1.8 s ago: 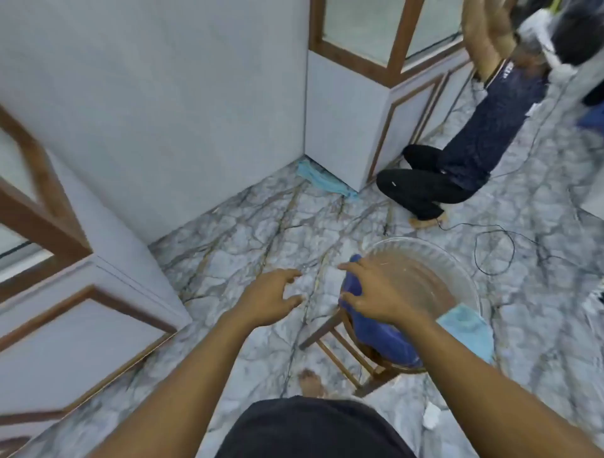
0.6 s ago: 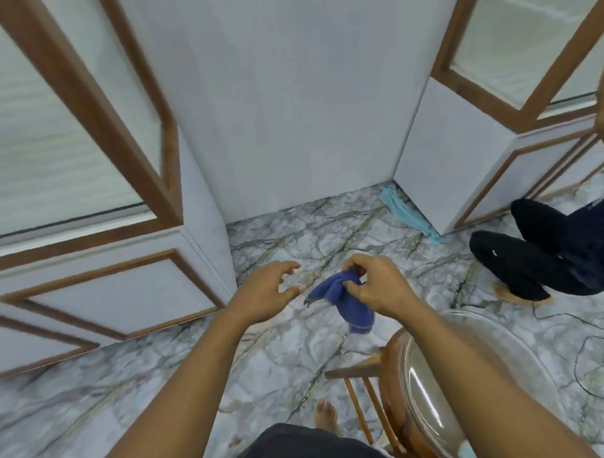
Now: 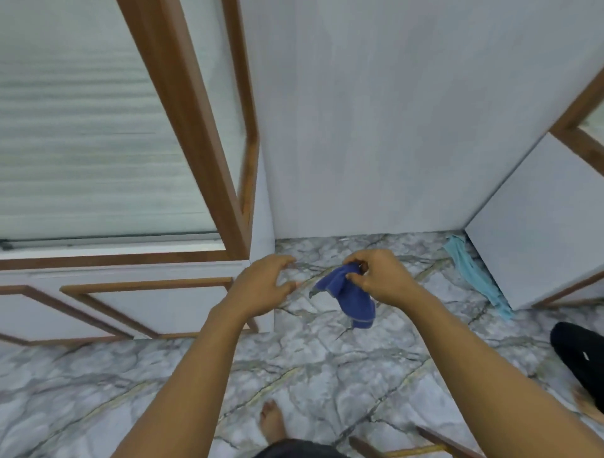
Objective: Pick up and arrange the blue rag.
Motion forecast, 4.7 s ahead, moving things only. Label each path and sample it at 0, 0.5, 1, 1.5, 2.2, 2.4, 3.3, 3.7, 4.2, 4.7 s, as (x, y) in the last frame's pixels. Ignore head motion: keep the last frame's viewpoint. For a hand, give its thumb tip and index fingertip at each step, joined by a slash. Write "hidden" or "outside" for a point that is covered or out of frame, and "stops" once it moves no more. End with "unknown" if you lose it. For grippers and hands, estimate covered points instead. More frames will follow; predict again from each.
dark blue rag: (347, 294) (339, 206) (321, 141) (297, 133) (293, 148) (295, 153) (283, 119) (281, 113) (268, 112) (270, 111)
left hand: (299, 279)/(296, 254) (301, 202)/(298, 191) (297, 160)/(283, 154) (272, 144)/(265, 139) (279, 158)/(286, 156) (278, 156)/(280, 151) (270, 123)/(274, 118) (258, 109)/(268, 113) (254, 117)/(253, 103) (249, 106)/(256, 90)
right hand: (351, 273)/(345, 264) (340, 197)/(334, 193) (319, 139)/(310, 139) (291, 130)/(282, 132) (286, 143)/(268, 141) (287, 143)/(266, 147) (273, 118)/(262, 112) (264, 113)/(248, 102) (252, 97)/(236, 82) (254, 97)/(247, 92)

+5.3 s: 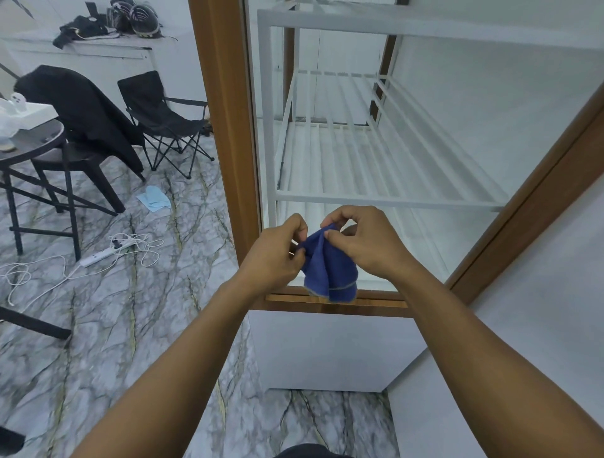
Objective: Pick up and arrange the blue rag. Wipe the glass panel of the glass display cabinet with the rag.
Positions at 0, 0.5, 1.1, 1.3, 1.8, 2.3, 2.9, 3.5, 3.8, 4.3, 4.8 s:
dark blue rag: (327, 264) (339, 263) (339, 239) (342, 160) outside outside outside outside outside (510, 48) (467, 95)
left hand: (303, 249)/(305, 240) (309, 255)/(321, 252) (310, 229)/(321, 215) (314, 128)/(317, 116) outside outside outside outside (254, 29)/outside (252, 43)/outside (270, 76)/(251, 14)
right hand: (330, 231)/(321, 228) (341, 224)/(331, 222) (362, 196)/(365, 184) (385, 115)/(394, 107) outside outside outside (269, 9)/outside (487, 4)/outside (462, 47)/(526, 17) (422, 91)/(476, 68)

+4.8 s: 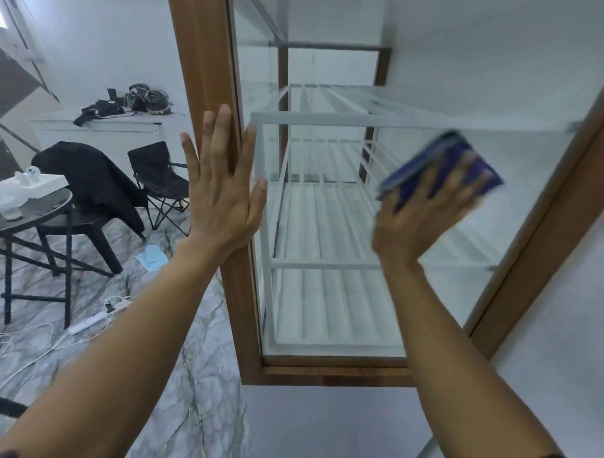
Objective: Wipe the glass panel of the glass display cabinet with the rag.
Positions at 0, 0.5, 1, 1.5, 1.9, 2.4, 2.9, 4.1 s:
dark blue rag: (441, 175) (494, 29) (435, 73) (485, 104) (439, 118) (493, 98) (546, 70) (496, 240)
left hand: (261, 167)/(244, 120) (373, 86)/(365, 23) (372, 90)/(365, 30) (373, 117)/(365, 62) (375, 117)/(365, 63) (372, 121)/(362, 66) (371, 122)/(365, 66) (356, 259)/(356, 226)
right hand: (399, 172)/(445, 151) (438, 49)/outside (400, 110)/(417, 43) (447, 130)/(478, 72) (407, 151)/(427, 89) (448, 120)/(499, 56) (469, 90)/(527, 13) (450, 241)/(495, 204)

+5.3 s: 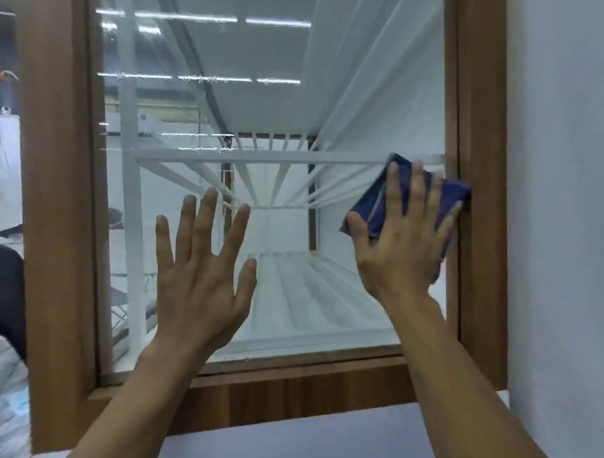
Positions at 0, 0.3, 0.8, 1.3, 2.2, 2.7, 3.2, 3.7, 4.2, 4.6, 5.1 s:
dark blue rag: (406, 208) (383, 281) (417, 309) (295, 301) (223, 235) (173, 198) (268, 112) (206, 71) (199, 22) (274, 18) (252, 107)
left hand: (248, 254)/(237, 201) (231, 304)/(221, 249) (222, 316)/(218, 261) (115, 310)/(113, 254) (95, 296)/(80, 235) (83, 258)/(89, 193) (82, 191)/(68, 114) (91, 174)/(70, 96) (87, 78)/(65, 4) (86, 63)/outside (121, 175)/(104, 106)
right hand: (355, 209)/(400, 165) (337, 306)/(361, 247) (361, 334)/(388, 271) (237, 332)/(266, 261) (147, 258)/(187, 184) (112, 252)/(114, 174) (203, 122)/(243, 61) (126, 85)/(163, 10) (131, 47)/outside (198, 13)/outside (184, 125)/(219, 57)

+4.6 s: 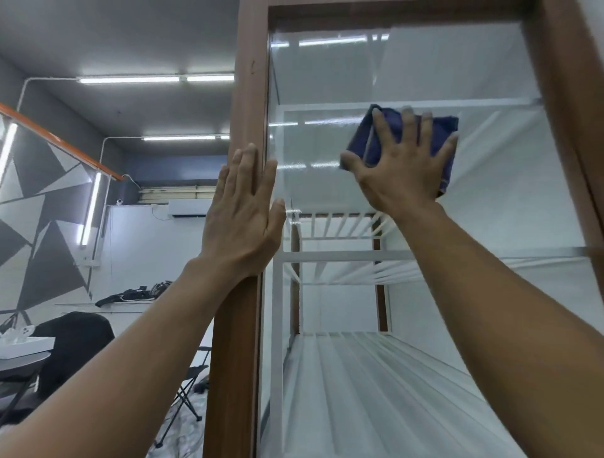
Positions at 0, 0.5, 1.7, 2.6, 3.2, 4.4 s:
dark blue rag: (404, 148) (396, 219) (491, 436) (506, 134) (327, 47) (251, 48)
left hand: (280, 200)/(270, 154) (296, 284)/(284, 228) (396, 455)/(373, 379) (392, 184)/(382, 141) (271, 61)/(269, 36) (234, 106)/(248, 91)
right hand: (345, 151)/(380, 108) (338, 236)/(364, 182) outside/(443, 393) (453, 141)/(474, 99) (293, 59)/(297, 34) (248, 83)/(250, 48)

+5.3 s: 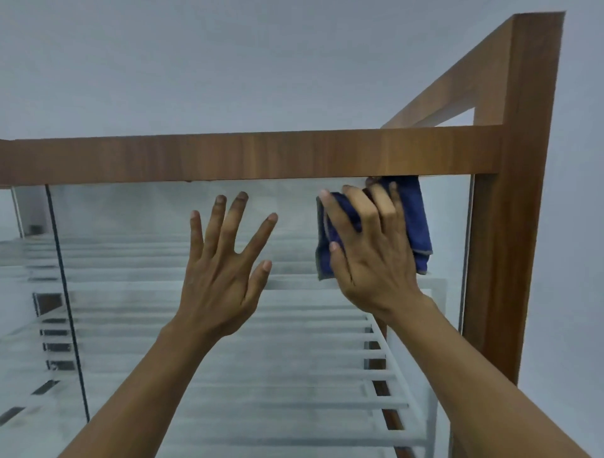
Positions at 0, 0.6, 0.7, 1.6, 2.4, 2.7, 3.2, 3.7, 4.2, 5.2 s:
dark blue rag: (374, 229) (407, 237) (377, 238) (377, 257) (403, 329) (355, 355) (397, 409) (407, 401) (413, 256) (249, 251)
left hand: (267, 255)/(268, 212) (207, 249)/(208, 203) (204, 249)/(203, 204) (247, 273)/(247, 233) (237, 337)/(233, 297) (226, 364)/(225, 323) (239, 413)/(228, 370) (231, 400)/(227, 358) (162, 289)/(151, 242) (84, 297)/(64, 247)
right hand: (333, 235)/(331, 189) (358, 217)/(394, 180) (327, 210)/(373, 180) (325, 238)/(362, 203) (360, 302)/(401, 274) (312, 353)/(333, 315) (352, 394)/(380, 360) (370, 381)/(399, 347) (370, 235)/(406, 201) (211, 230)/(246, 198)

